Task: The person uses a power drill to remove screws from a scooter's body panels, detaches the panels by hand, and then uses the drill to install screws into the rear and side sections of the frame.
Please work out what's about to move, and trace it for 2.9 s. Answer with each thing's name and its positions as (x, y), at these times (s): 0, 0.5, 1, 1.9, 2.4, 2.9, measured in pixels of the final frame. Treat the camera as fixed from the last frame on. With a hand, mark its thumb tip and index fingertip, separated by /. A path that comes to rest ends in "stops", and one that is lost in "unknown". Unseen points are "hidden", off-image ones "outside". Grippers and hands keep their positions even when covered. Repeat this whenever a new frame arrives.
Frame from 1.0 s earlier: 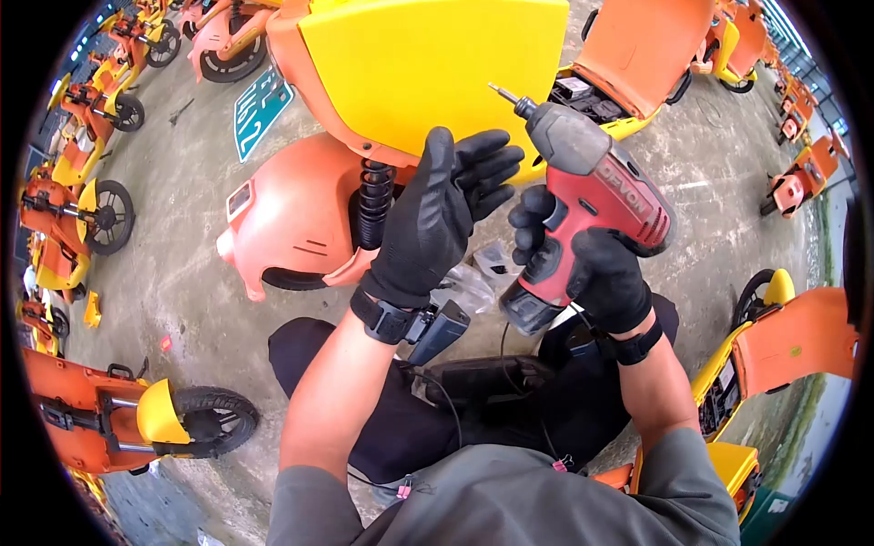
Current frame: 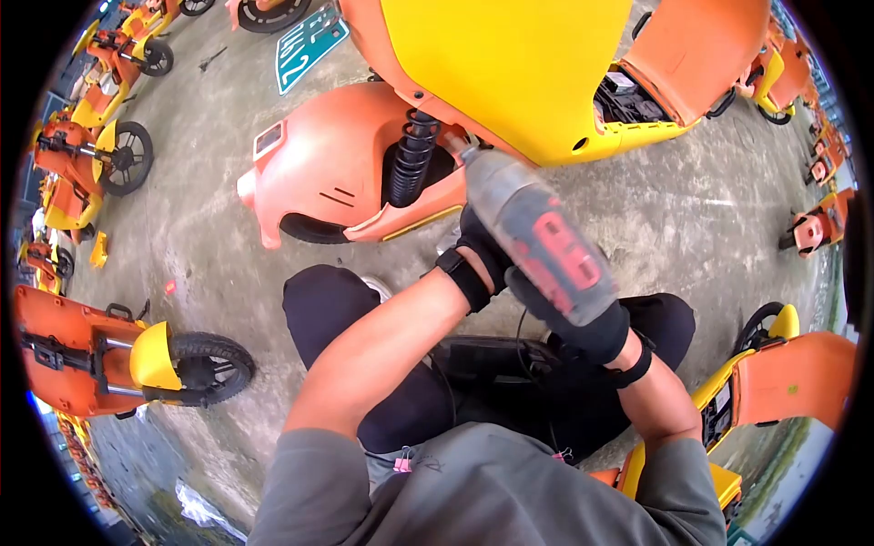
red and gray cordless drill: (539, 246) (496, 272) (489, 267) (512, 284) (512, 284) hidden
left hand: (484, 172)/(502, 171) (491, 230)/(512, 223) (513, 285)/(518, 263) (482, 262)/(477, 260) (501, 265)/(494, 250) (488, 245)/(488, 222)
right hand: (513, 289)/(515, 238) (503, 297)/(501, 243) (497, 302)/(490, 258) (499, 249)/(507, 244) (474, 264)/(479, 253) (475, 260)/(474, 237)

